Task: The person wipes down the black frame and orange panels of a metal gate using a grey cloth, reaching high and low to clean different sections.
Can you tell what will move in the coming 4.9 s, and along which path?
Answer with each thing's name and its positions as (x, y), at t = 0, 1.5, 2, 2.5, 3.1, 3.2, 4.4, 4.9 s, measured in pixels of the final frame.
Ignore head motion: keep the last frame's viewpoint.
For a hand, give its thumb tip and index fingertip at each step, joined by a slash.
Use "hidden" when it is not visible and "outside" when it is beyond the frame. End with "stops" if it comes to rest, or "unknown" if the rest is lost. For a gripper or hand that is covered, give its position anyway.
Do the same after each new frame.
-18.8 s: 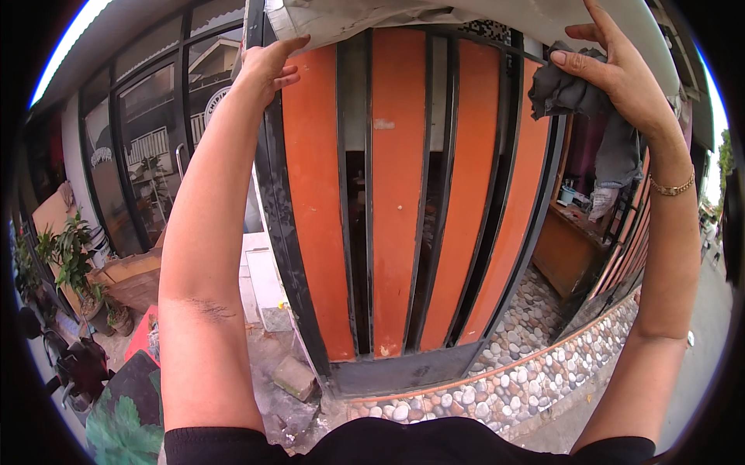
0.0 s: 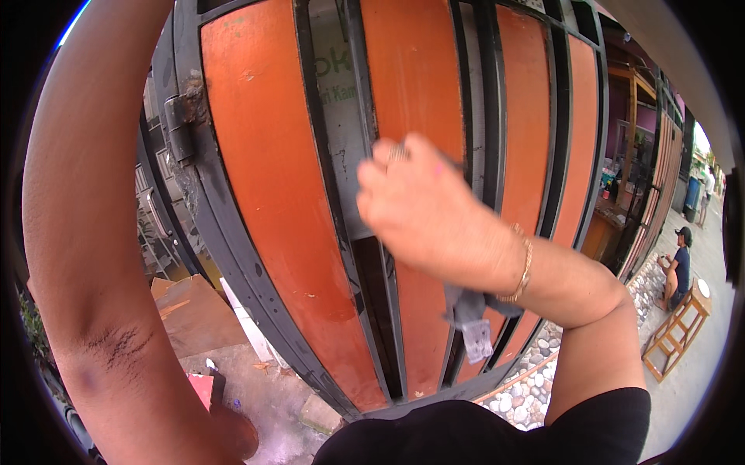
grey cloth: (471, 308) (581, 45) (561, 277) (575, 177) (537, 378) (534, 375) outside outside
white vinyl banner: hidden hidden hidden (599, 120) (612, 105) stops
right hand: (390, 224)/(394, 223) (589, 52)/(582, 35) (571, 286)/(561, 274) (572, 192)/(576, 167) (546, 371)/(540, 363) (546, 368)/(540, 361) outside outside

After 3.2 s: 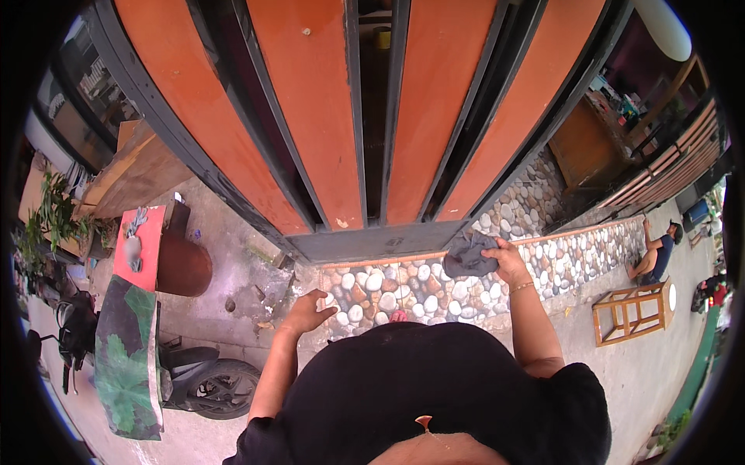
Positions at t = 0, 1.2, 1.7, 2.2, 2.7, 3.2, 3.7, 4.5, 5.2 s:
grey cloth: (469, 255) (346, 380) (423, 413) (487, 380) (441, 396) (419, 380) (419, 377) (463, 378) (396, 357)
left hand: (336, 311)/(324, 295) (335, 370)/(333, 366) (447, 388)/(434, 380) (446, 398)/(438, 382) (417, 366)/(442, 355) (425, 375)/(423, 356) (397, 372)/(382, 352) (402, 341)/(428, 331) (397, 349)/(390, 328)
right hand: (483, 253)/(480, 241) (354, 373)/(356, 358) (430, 399)/(429, 382) (526, 403)/(517, 396) (480, 351)/(456, 352) (435, 389)/(431, 383) (450, 362)/(448, 357) (523, 327)/(504, 331) (409, 362)/(413, 338)

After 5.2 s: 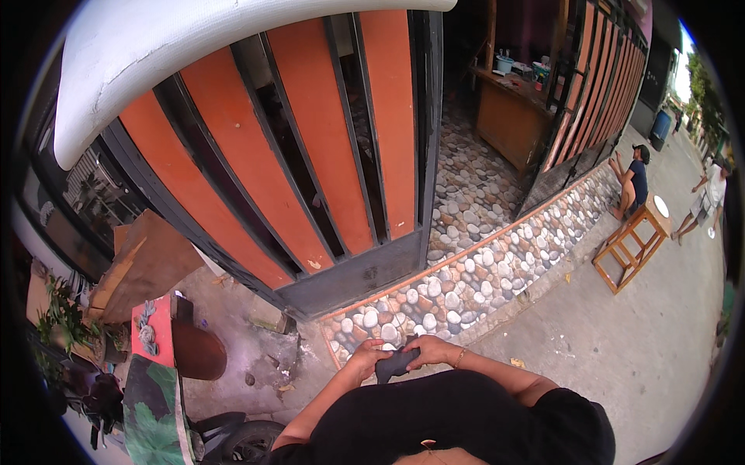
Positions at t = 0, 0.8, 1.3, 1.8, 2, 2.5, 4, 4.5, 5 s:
grey cloth: (395, 364) (438, 232) (476, 298) (499, 343) (491, 341) (464, 336) (426, 412) (464, 446) outside
left hand: (392, 356)/(383, 342) (334, 343)/(331, 339) (322, 365)/(322, 366) (320, 364)/(322, 365) (293, 357)/(296, 359) (328, 323)/(320, 320) (428, 413)/(423, 403) (472, 439)/(476, 434) (365, 439)/(363, 438)
right hand: (405, 363)/(404, 343) (461, 253)/(467, 246) (519, 380)/(528, 378) (519, 337)/(524, 332) (532, 364)/(538, 362) (477, 322)/(480, 322) (463, 420)/(460, 412) (474, 422)/(460, 420) outside

